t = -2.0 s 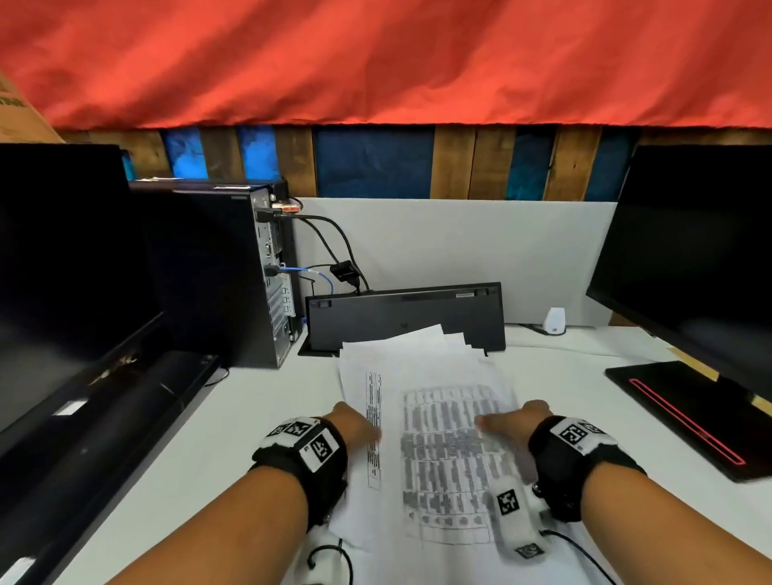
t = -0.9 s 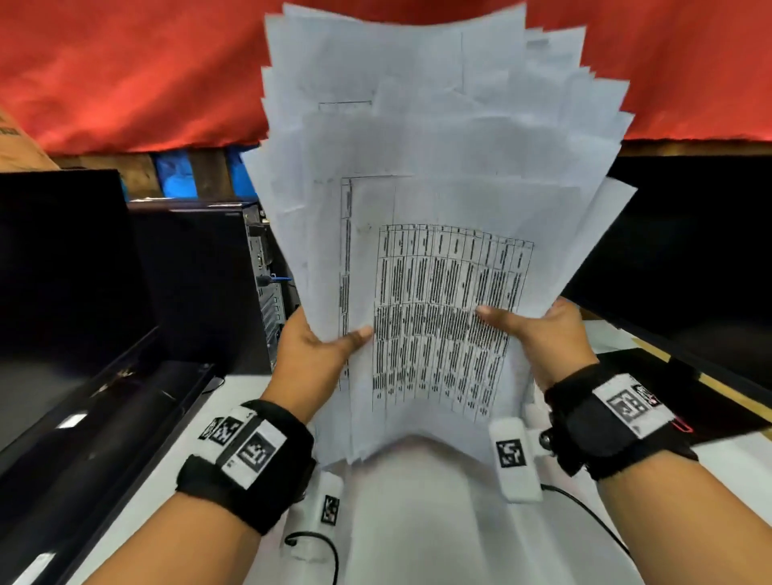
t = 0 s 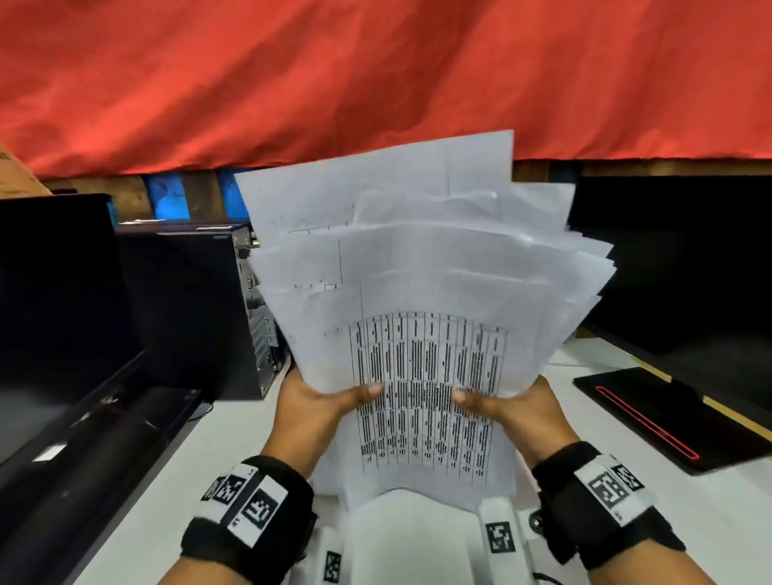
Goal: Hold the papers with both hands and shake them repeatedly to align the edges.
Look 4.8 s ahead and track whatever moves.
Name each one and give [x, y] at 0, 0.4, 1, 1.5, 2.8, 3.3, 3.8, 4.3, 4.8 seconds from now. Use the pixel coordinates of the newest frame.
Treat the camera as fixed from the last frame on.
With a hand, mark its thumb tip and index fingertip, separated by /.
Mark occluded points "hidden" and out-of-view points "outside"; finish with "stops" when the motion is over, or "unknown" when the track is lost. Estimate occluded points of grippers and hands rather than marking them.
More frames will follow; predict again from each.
stack of white printed papers: [425, 359] [397, 318] [414, 306] [437, 328] [413, 402] [394, 357] [409, 415] [413, 431] [417, 424]
left hand: [380, 390]/[351, 346] [340, 343]/[315, 310] [353, 431]/[347, 403] [353, 493]/[349, 440] [349, 436]/[310, 381] [350, 456]/[336, 448] [355, 424]/[316, 383] [340, 294]/[272, 266] [318, 295]/[290, 259]
right hand: [452, 398]/[473, 353] [457, 397]/[478, 351] [465, 398]/[467, 386] [492, 427]/[493, 413] [462, 423]/[479, 390] [443, 467]/[444, 448] [445, 439]/[490, 450] [481, 322]/[619, 199] [494, 313]/[548, 268]

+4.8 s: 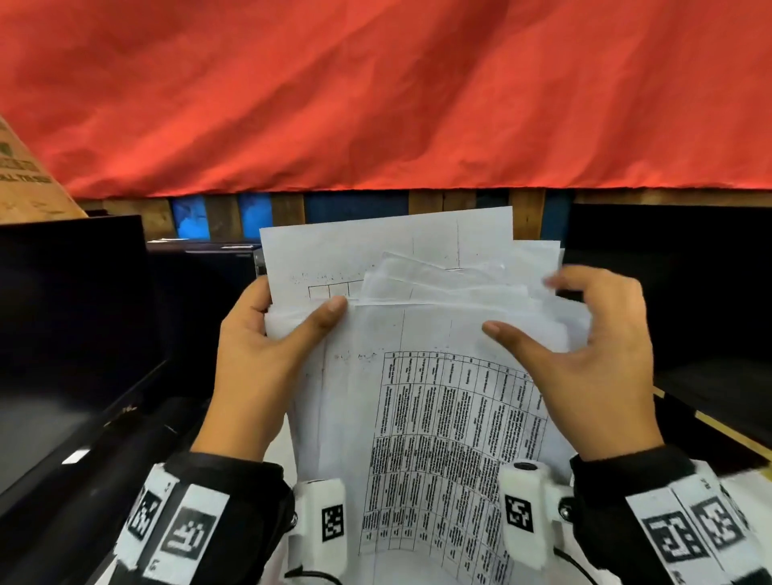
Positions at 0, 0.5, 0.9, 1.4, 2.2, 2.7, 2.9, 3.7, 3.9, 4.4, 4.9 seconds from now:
stack of white printed papers: [428, 416] [429, 438] [415, 375] [410, 376] [407, 356] [421, 275] [428, 280] [401, 317] [401, 297] [399, 281] [400, 289]
left hand: [346, 306]/[321, 276] [352, 424]/[342, 369] [355, 381]/[334, 351] [363, 426]/[344, 393] [351, 436]/[350, 427] [349, 322]/[353, 343] [354, 378]/[359, 362] [353, 312]/[341, 291] [352, 284]/[327, 265] [359, 234]/[334, 234] [354, 239]/[335, 234]
right hand: [493, 323]/[537, 285] [482, 403]/[540, 321] [462, 386]/[482, 350] [452, 441]/[460, 416] [442, 435]/[441, 411] [463, 336]/[456, 335] [468, 342]/[464, 323] [447, 310]/[454, 295] [448, 273]/[463, 258] [435, 256]/[442, 243] [441, 270]/[458, 272]

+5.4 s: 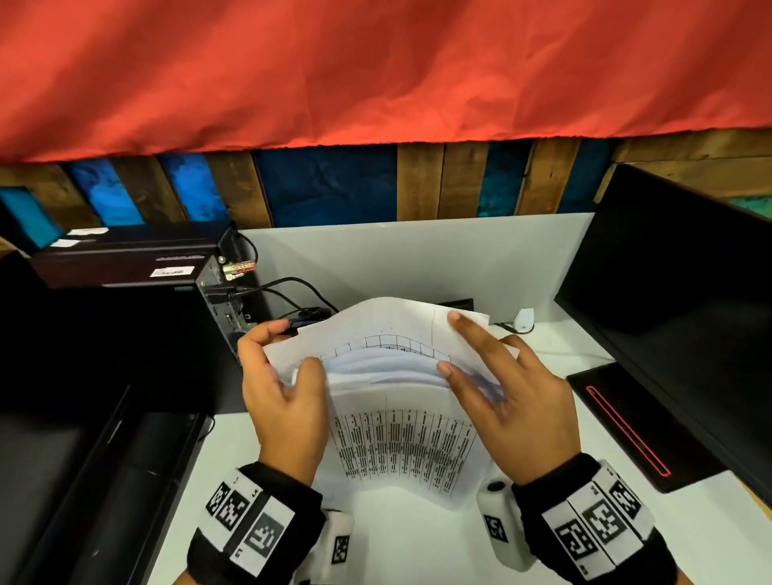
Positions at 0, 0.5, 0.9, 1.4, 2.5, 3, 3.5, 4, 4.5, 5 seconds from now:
stack of white printed papers: [398, 432] [401, 432] [399, 426] [403, 426] [400, 373] [402, 397] [404, 406] [405, 407] [405, 413] [412, 415]
left hand: [308, 356]/[287, 324] [307, 333]/[310, 349] [337, 332]/[323, 346] [327, 338]/[334, 347] [351, 395]/[337, 368] [367, 331]/[354, 306] [318, 333]/[322, 331] [352, 320]/[346, 323] [332, 317]/[340, 332] [357, 377]/[340, 308]
right hand: [447, 365]/[462, 309] [442, 373]/[468, 350] [427, 399]/[441, 357] [439, 401]/[476, 339] [449, 379]/[462, 356] [447, 391]/[470, 357] [461, 381]/[473, 350] [462, 388]/[473, 348] [462, 389]/[465, 371] [472, 392]/[495, 354]

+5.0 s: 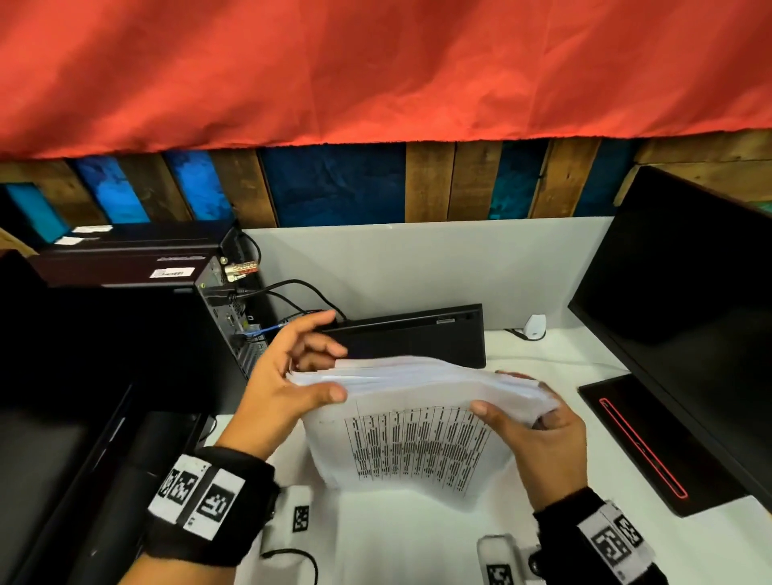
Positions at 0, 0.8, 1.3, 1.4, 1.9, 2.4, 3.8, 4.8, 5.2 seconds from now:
stack of white printed papers: [413, 434] [399, 358] [408, 407] [393, 383] [395, 360] [415, 383] [396, 442] [413, 426] [404, 428]
left hand: [354, 394]/[340, 317] [348, 391]/[336, 365] [344, 455]/[341, 447] [335, 437]/[336, 428] [353, 466]/[347, 425] [354, 427]/[344, 410] [331, 395]/[308, 355] [374, 418]/[350, 375] [349, 362]/[329, 326]
right hand: [477, 410]/[503, 370] [442, 403]/[449, 382] [431, 488]/[445, 461] [443, 498]/[439, 462] [445, 464]/[451, 443] [453, 416]/[466, 393] [491, 384]/[469, 355] [453, 425]/[469, 378] [454, 413]/[493, 358]

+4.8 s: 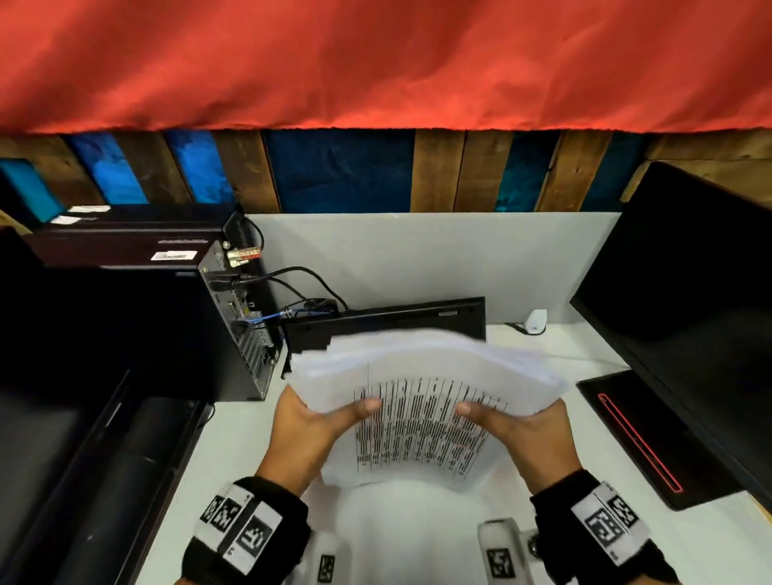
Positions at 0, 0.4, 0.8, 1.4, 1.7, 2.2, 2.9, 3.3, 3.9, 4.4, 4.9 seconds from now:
stack of white printed papers: [420, 416] [413, 418] [411, 420] [410, 429] [410, 428] [418, 424] [413, 396] [410, 410] [409, 438] stops
left hand: [381, 407]/[356, 364] [359, 350]/[339, 313] [319, 348]/[330, 352] [334, 338]/[313, 343] [330, 341]/[312, 339] [380, 429]/[353, 365] [363, 411]/[356, 383] [363, 430]/[354, 399] [330, 344]/[323, 353] [314, 360]/[312, 366] [332, 357]/[333, 364]
right hand: [460, 416]/[477, 370] [462, 404]/[504, 350] [480, 390]/[501, 349] [467, 401]/[484, 357] [468, 399]/[488, 361] [501, 390]/[494, 366] [454, 420]/[460, 399] [449, 442]/[459, 412] [454, 412]/[494, 362] [469, 417]/[504, 368] [461, 417]/[500, 362]

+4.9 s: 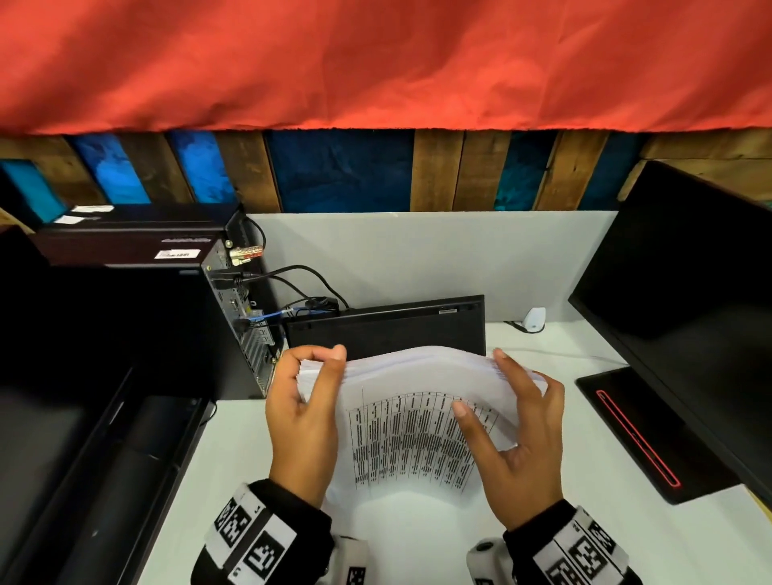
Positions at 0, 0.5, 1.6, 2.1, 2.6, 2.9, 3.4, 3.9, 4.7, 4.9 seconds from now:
stack of white printed papers: [413, 434] [418, 438] [415, 446] [422, 441] [422, 424] [414, 426] [433, 421] [441, 355] [381, 376] [391, 367]
left hand: [335, 351]/[336, 359] [375, 415]/[343, 365] [357, 383]/[337, 358] [405, 440]/[386, 395] [381, 443]/[375, 409] [378, 460]/[370, 420] [363, 467]/[365, 450] [370, 422]/[371, 400] [328, 370]/[323, 339] [370, 457]/[368, 407]
right hand: [462, 409]/[499, 355] [493, 417]/[499, 373] [468, 408]/[541, 360] [446, 448]/[461, 410] [452, 450]/[463, 416] [455, 454]/[459, 423] [449, 466]/[459, 438] [453, 430]/[458, 416] [455, 473]/[446, 449] [457, 461]/[451, 438]

